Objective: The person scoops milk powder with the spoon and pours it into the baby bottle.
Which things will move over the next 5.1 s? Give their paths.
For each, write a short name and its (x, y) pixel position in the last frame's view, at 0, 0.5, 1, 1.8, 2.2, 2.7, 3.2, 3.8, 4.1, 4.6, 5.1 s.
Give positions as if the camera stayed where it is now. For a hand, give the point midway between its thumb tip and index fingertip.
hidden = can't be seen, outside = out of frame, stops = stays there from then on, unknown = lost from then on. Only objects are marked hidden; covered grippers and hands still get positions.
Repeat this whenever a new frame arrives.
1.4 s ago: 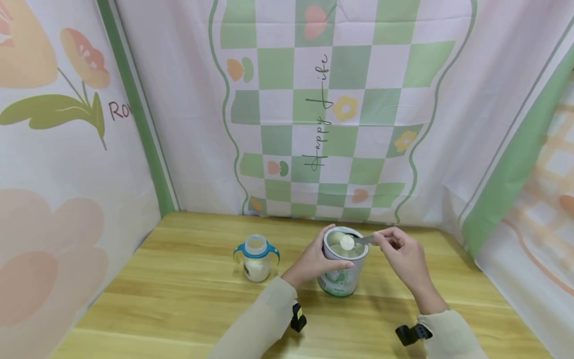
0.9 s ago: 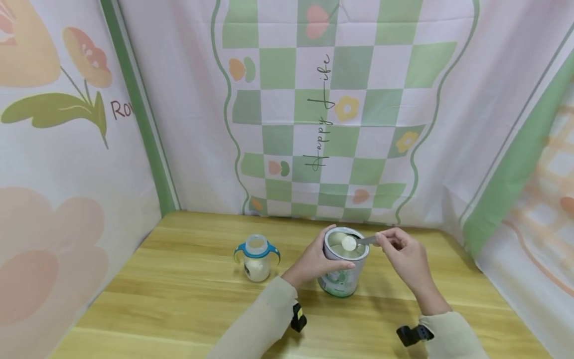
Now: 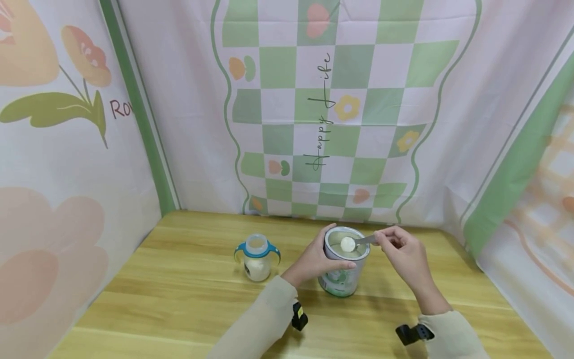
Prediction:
small metal measuring spoon: (357, 242) (357, 241) (357, 238) (347, 232) (334, 230) (312, 226) (290, 232) (274, 233) (269, 234) (265, 237) (262, 239)
left hand: (355, 241) (353, 240) (348, 240) (328, 231) (313, 225) (293, 223) (274, 230) (271, 242) stops
right hand: (388, 236) (389, 233) (388, 230) (379, 225) (365, 222) (343, 219) (319, 223) (301, 226) (298, 227) (291, 232) (285, 238)

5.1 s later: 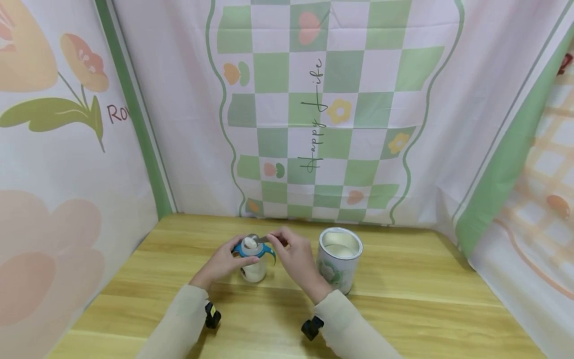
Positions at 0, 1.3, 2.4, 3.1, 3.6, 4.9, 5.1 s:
small metal measuring spoon: (257, 239) (257, 243) (256, 243) (263, 238) (271, 235) (328, 229) (335, 230)
right hand: (280, 238) (280, 256) (281, 253) (290, 240) (300, 232) (358, 225) (365, 227)

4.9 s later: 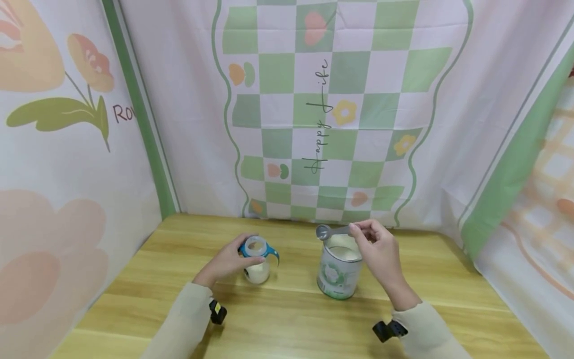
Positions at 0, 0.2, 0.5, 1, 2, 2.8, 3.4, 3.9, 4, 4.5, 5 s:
small metal measuring spoon: (333, 231) (339, 232) (344, 234) (346, 239) (349, 247) (351, 251) (349, 250) stops
left hand: (272, 244) (274, 241) (283, 233) (310, 238) (347, 246) (356, 247) stops
right hand: (363, 227) (370, 229) (376, 230) (378, 234) (372, 241) (369, 242) (364, 248) (359, 251) (357, 251) (357, 251) (362, 245)

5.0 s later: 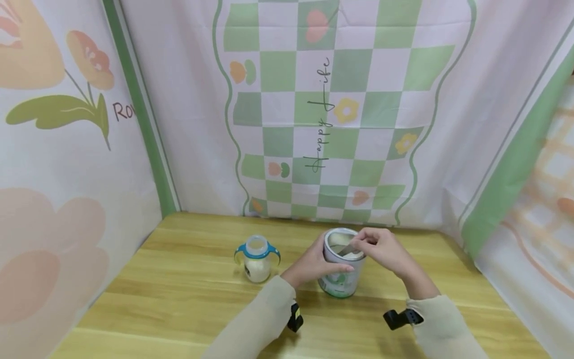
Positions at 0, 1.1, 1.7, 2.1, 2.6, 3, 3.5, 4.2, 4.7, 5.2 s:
small metal measuring spoon: (346, 249) (347, 244) (349, 241) (352, 242) (352, 242) (349, 236) (345, 230) (325, 227) (304, 225) (285, 226)
left hand: (358, 248) (357, 247) (358, 247) (358, 248) (356, 248) (360, 248) (351, 242) (321, 232) (299, 227) (281, 237)
right hand: (363, 244) (376, 236) (382, 235) (384, 234) (385, 234) (382, 229) (379, 223) (357, 221) (336, 218) (317, 219)

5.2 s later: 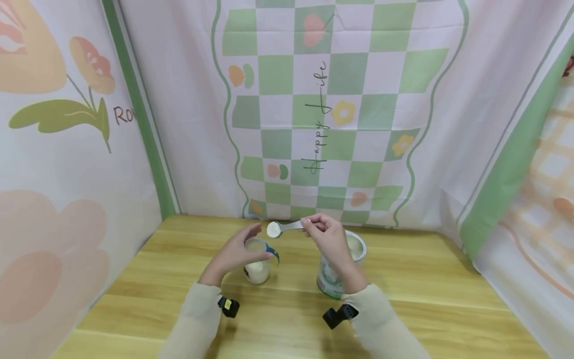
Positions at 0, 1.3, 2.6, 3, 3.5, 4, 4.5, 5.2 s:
small metal measuring spoon: (283, 227) (265, 239) (260, 244) (260, 244) (260, 244) (266, 240) (271, 236) (286, 233)
left hand: (279, 238) (272, 247) stops
right hand: (315, 221) (292, 235) (285, 259) (284, 259) (284, 256) (291, 247) (300, 236) (316, 228)

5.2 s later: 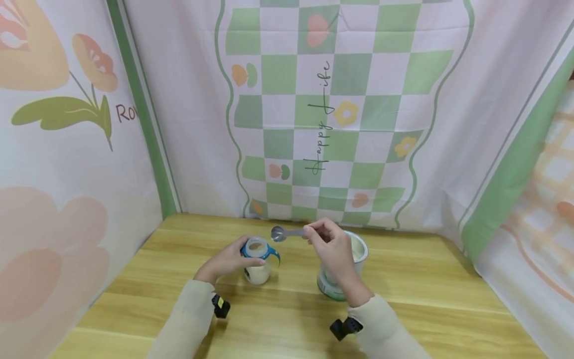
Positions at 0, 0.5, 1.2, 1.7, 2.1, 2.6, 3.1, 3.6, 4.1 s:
small metal measuring spoon: (287, 233) (307, 231) (330, 230) (346, 233) (348, 239) (349, 244) (349, 250) stops
left hand: (274, 249) (275, 249) (292, 238) (312, 239) (326, 243) (340, 248) (352, 249) stops
right hand: (318, 229) (337, 225) (361, 222) (377, 224) (377, 227) (375, 233) (372, 237) (367, 241) (370, 241)

